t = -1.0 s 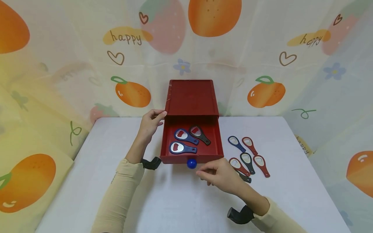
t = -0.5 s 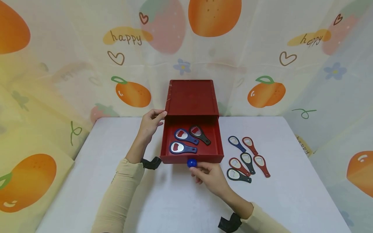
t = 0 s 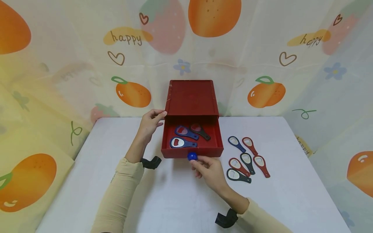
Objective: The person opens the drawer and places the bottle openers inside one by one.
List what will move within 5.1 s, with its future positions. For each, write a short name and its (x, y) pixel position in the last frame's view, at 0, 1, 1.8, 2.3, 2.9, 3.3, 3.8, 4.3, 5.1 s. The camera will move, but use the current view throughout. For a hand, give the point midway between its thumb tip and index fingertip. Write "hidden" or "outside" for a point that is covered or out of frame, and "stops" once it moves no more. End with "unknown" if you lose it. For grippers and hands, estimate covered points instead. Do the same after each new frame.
red drawer with blue knob: (192, 138) (192, 126) (191, 122) stops
red drawer with blue knob: hidden (190, 134) (190, 134) (190, 134) (190, 134) (191, 133) (191, 138) (192, 146) (191, 152)
right hand: (188, 161) (186, 132) (186, 127) (188, 130) (189, 139) (186, 139) (187, 146) (188, 161) (187, 178)

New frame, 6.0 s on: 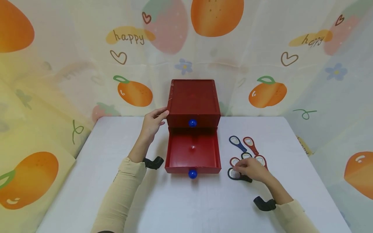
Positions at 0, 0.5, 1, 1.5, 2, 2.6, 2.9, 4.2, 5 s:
red bottle opener: (262, 161) (262, 161) (262, 164) (263, 165) (266, 163) (268, 153) (268, 147) (243, 126) (215, 129)
right hand: (230, 169) (258, 164) (262, 173) (263, 173) (266, 171) (268, 163) (268, 157) (245, 135) (219, 139)

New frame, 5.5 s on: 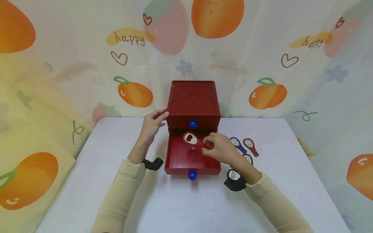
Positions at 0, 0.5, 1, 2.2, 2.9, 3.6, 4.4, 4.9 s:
red bottle opener: (195, 140) (184, 153) (183, 161) stops
right hand: (199, 149) (188, 157) (186, 164) (219, 144) (243, 159) (249, 172) (250, 171) (250, 163)

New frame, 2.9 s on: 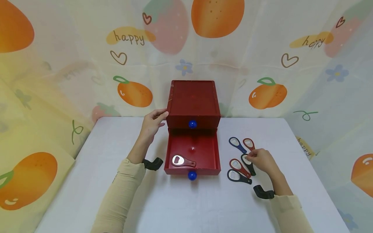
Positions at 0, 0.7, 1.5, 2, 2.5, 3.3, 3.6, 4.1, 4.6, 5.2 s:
black bottle opener: (248, 164) (248, 162) (249, 163) (249, 154) (248, 143) (228, 130) (219, 128) (199, 134) (190, 138) (184, 144)
right hand: (243, 159) (248, 172) (250, 171) (249, 163) (249, 153) (231, 140) (223, 138) (204, 143) (195, 147) (188, 151)

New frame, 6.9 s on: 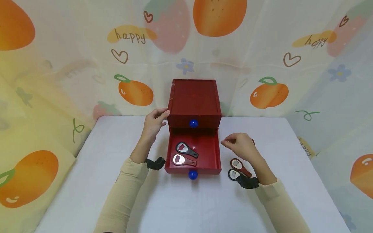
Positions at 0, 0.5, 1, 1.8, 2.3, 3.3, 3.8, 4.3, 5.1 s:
red bottle opener: (240, 166) (240, 166) (240, 166) (242, 161) (239, 151) (221, 139) (207, 139) (198, 141) (197, 143)
right hand: (219, 143) (237, 165) (243, 172) (243, 168) (240, 158) (223, 147) (210, 146) (202, 148) (198, 148)

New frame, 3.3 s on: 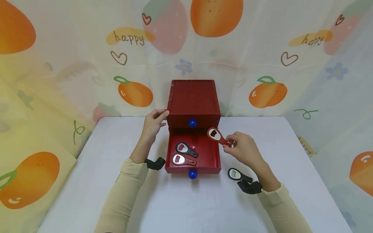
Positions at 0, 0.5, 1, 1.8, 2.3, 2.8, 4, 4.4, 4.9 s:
red bottle opener: (218, 137) (205, 137) (196, 139) stops
right hand: (222, 146) (210, 146) (201, 147) (197, 148) (196, 149) (194, 151) (203, 181) (191, 183) (187, 178)

